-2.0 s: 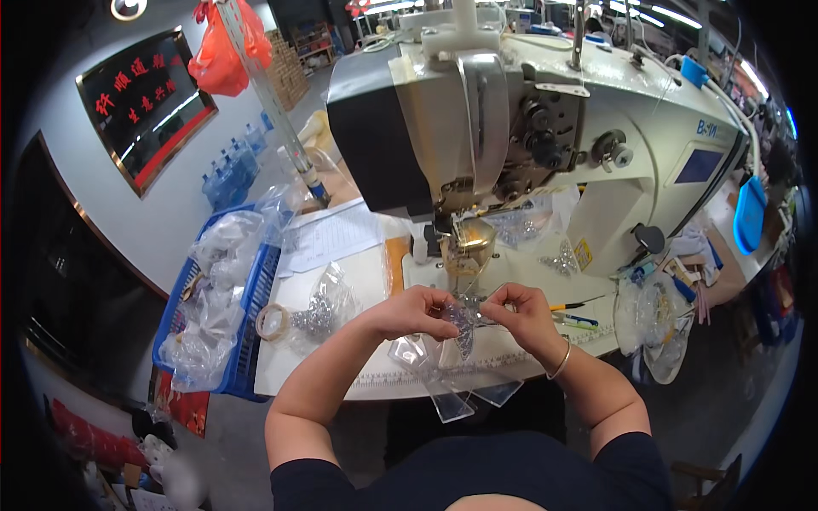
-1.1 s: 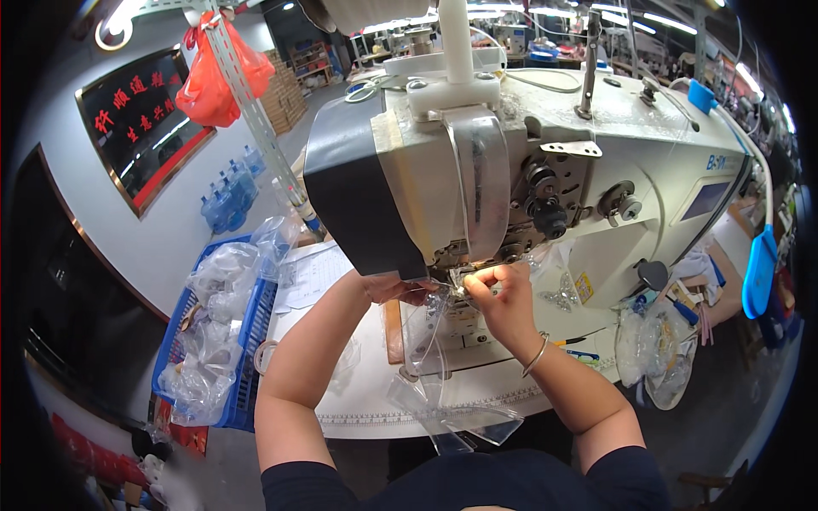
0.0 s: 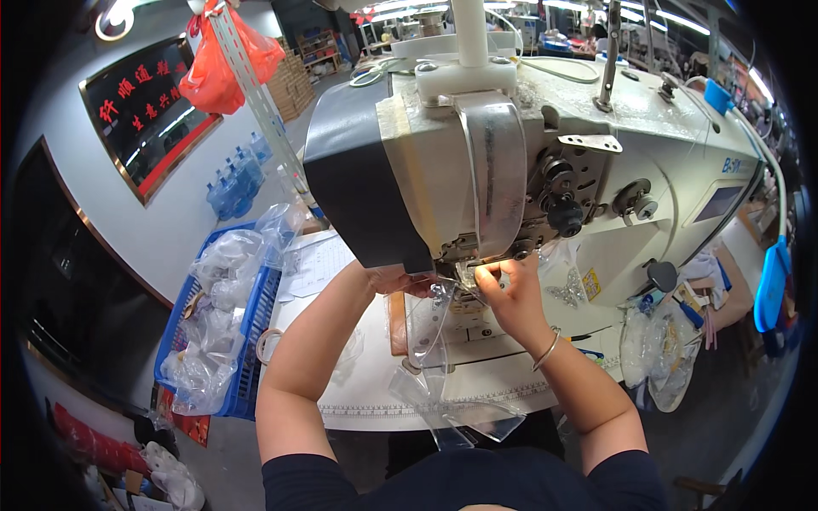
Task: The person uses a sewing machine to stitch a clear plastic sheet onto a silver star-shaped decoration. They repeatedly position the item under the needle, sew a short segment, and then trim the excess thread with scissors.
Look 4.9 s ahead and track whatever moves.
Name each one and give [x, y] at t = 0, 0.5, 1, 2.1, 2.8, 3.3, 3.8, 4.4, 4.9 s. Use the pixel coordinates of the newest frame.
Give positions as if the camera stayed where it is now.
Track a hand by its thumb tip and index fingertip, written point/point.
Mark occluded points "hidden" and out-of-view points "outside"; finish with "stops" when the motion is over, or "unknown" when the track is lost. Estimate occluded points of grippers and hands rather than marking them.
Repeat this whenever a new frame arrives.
clear plastic piece with silver decoration: [452, 289] [454, 286] [459, 350] [439, 378] [445, 360] [423, 350] [411, 357] stops
left hand: [440, 242]/[452, 247] [443, 273]/[446, 269] [385, 344]/[413, 328] [447, 392]/[448, 387] [336, 368]/[346, 354] [456, 408]/[426, 369] [402, 372]/[401, 350] [412, 382]/[400, 354] [411, 387]/[394, 357]
right hand: [480, 276]/[483, 274] [477, 279]/[481, 277] [480, 371]/[486, 355] [451, 378]/[454, 375] [459, 358]/[460, 357] [447, 344]/[447, 343] [441, 355]/[426, 354] stops

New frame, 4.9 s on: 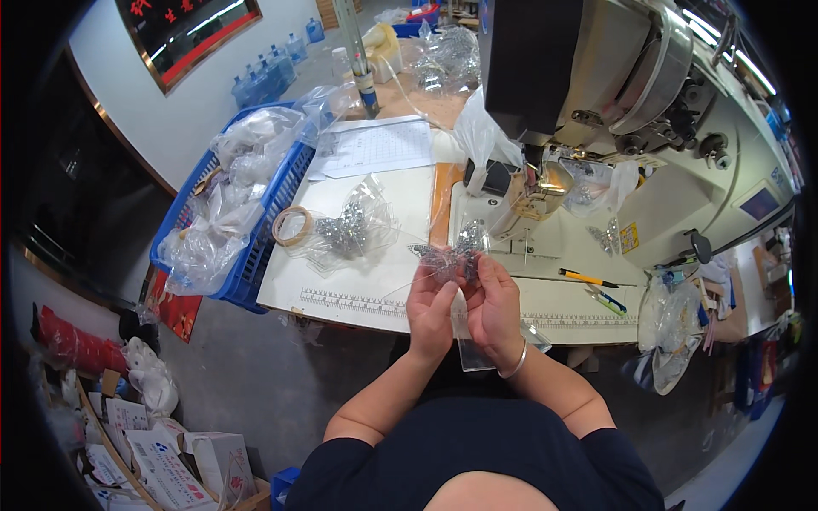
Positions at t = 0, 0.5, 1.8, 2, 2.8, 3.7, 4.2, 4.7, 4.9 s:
clear plastic piece with silver decoration: [454, 259] [437, 270] [464, 289] [463, 289] [464, 283] [455, 279] [460, 279] [466, 289] [473, 290]
left hand: [450, 285]/[436, 250] [452, 283]/[430, 244] [435, 275]/[461, 265] [435, 275]/[459, 264] [455, 287]/[452, 264] [436, 284]/[427, 261] [455, 296]/[442, 265] [465, 303]/[455, 269] [461, 302]/[461, 271]
right hand: [486, 260]/[472, 256] [445, 289]/[447, 255] [474, 274]/[473, 269] [476, 273]/[473, 270] [481, 273]/[489, 266] [499, 250]/[482, 277] [474, 304]/[471, 297] [473, 291]/[481, 295] [480, 288]/[485, 289]

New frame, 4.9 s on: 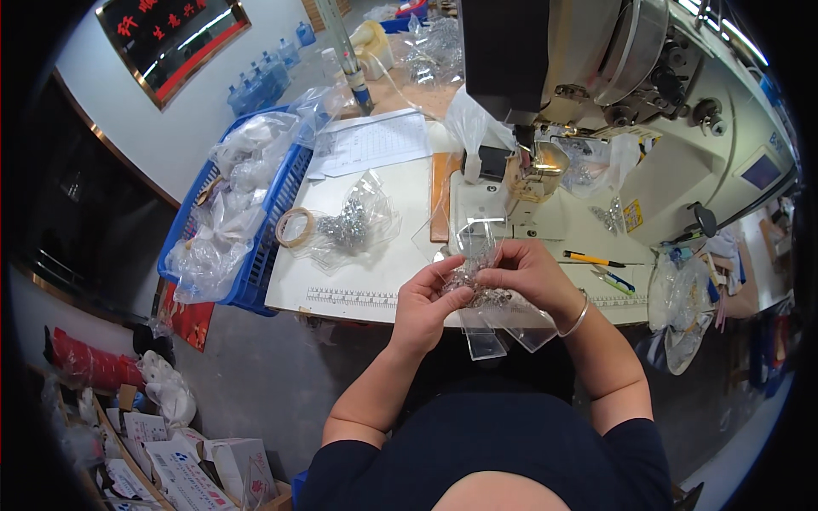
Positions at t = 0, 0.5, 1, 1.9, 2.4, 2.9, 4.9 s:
clear plastic piece with silver decoration: [476, 277] [476, 276] [473, 274] [488, 324] [491, 326] [524, 296] [520, 174]
left hand: [464, 290]/[462, 259] [438, 265]/[461, 256] [469, 284]/[460, 255] [479, 309]/[481, 279] [484, 310]/[497, 275] [518, 295]/[504, 238] [501, 151]/[506, 153]
right hand: [482, 275]/[487, 275] [480, 270]/[493, 273] [477, 272]/[491, 275] [500, 306]/[500, 285] [501, 306]/[517, 292] [530, 282]/[550, 279] [542, 157]/[544, 171]

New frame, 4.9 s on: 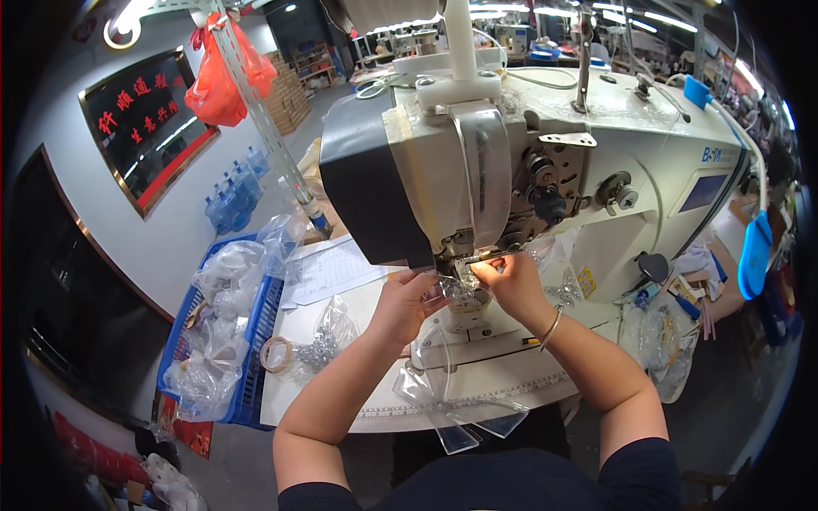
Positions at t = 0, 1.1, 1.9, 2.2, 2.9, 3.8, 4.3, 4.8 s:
clear plastic piece with silver decoration: [458, 289] [457, 282] [459, 367] [450, 371] [441, 389] [437, 387] [447, 396] [451, 400]
green and blue thread snips: [570, 360] [570, 360] [570, 360] [579, 359] [597, 357] [463, 387] [472, 386] [474, 391]
left hand: [435, 274]/[442, 272] [434, 272]/[442, 270] [442, 373]/[445, 353] [436, 378]/[438, 357] [452, 410]/[455, 407] [453, 407]/[456, 405] [450, 416]/[451, 421] [455, 419]/[454, 424]
right hand: [476, 267]/[482, 277] [477, 266]/[487, 277] [546, 345]/[546, 334] [556, 346]/[555, 338] [607, 341]/[607, 334] [481, 388]/[483, 374] [498, 377]/[492, 367] [495, 381]/[491, 372]

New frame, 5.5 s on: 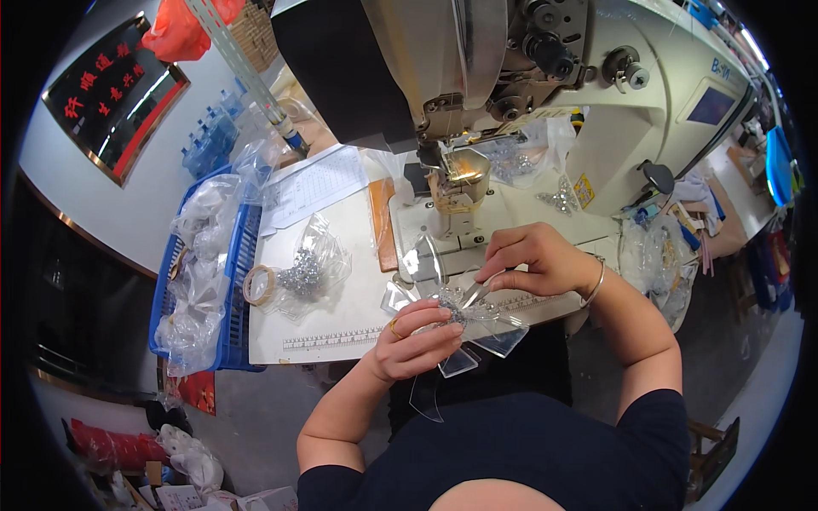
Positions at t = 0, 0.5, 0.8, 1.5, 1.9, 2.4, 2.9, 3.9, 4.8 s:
clear plastic piece with silver decoration: [450, 313] [427, 318] [405, 280] [408, 288] [415, 283] [417, 282] [428, 288] [409, 280] [411, 276]
green and blue thread snips: [477, 291] [491, 252] [510, 300] [428, 293] [428, 292] [458, 278] [465, 264] [452, 302] [503, 272]
left hand: [454, 339]/[452, 341] [434, 315]/[432, 305] [395, 292]/[385, 276] [395, 302]/[395, 280] [400, 303]/[399, 281] [398, 303]/[402, 281] [372, 301]/[446, 311] [416, 294]/[415, 273] [423, 289]/[415, 268]
right hand: [495, 289]/[488, 280] [500, 252]/[493, 247] [516, 300]/[515, 280] [450, 299]/[448, 282] [448, 297]/[444, 282] [453, 292]/[461, 262] [441, 265]/[443, 261] [444, 283]/[432, 261] [478, 275]/[480, 239]

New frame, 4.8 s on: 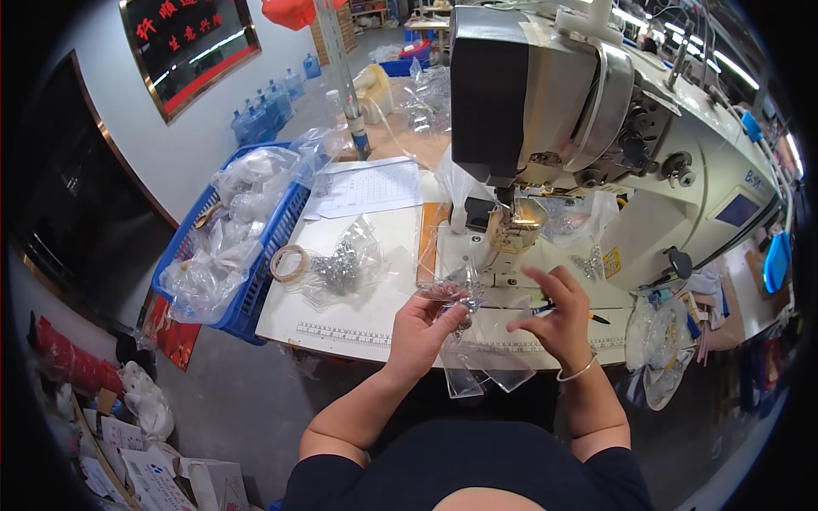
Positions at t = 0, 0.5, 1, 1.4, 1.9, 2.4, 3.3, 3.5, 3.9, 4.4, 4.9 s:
clear plastic piece with silver decoration: [452, 295] [459, 307] [460, 303] [459, 304] [455, 304] [448, 302] [347, 262] [340, 253] [354, 257] stops
green and blue thread snips: [543, 308] [485, 305] [482, 304] [480, 306] [478, 306] [473, 309] [575, 331] [591, 322] [599, 301] [603, 305] [607, 310]
silver decoration: hidden hidden hidden hidden hidden hidden hidden hidden hidden [578, 219] [509, 310]
left hand: [461, 310]/[457, 289] [467, 320]/[460, 291] [464, 317]/[458, 290] [466, 321]/[460, 292] [462, 319]/[456, 290] [468, 324]/[457, 289] [359, 293]/[338, 248] [351, 287]/[324, 236] [365, 288]/[327, 235] [468, 341]/[470, 312] [499, 315]/[498, 300]
right hand: [513, 309]/[524, 278] [503, 317]/[505, 299] [495, 316]/[500, 300] [494, 316]/[496, 300] [490, 315]/[495, 301] [489, 316]/[493, 301] [572, 333]/[575, 322] [585, 322]/[591, 311] [599, 302]/[603, 292] [578, 218]/[577, 213] [530, 316]/[525, 307]

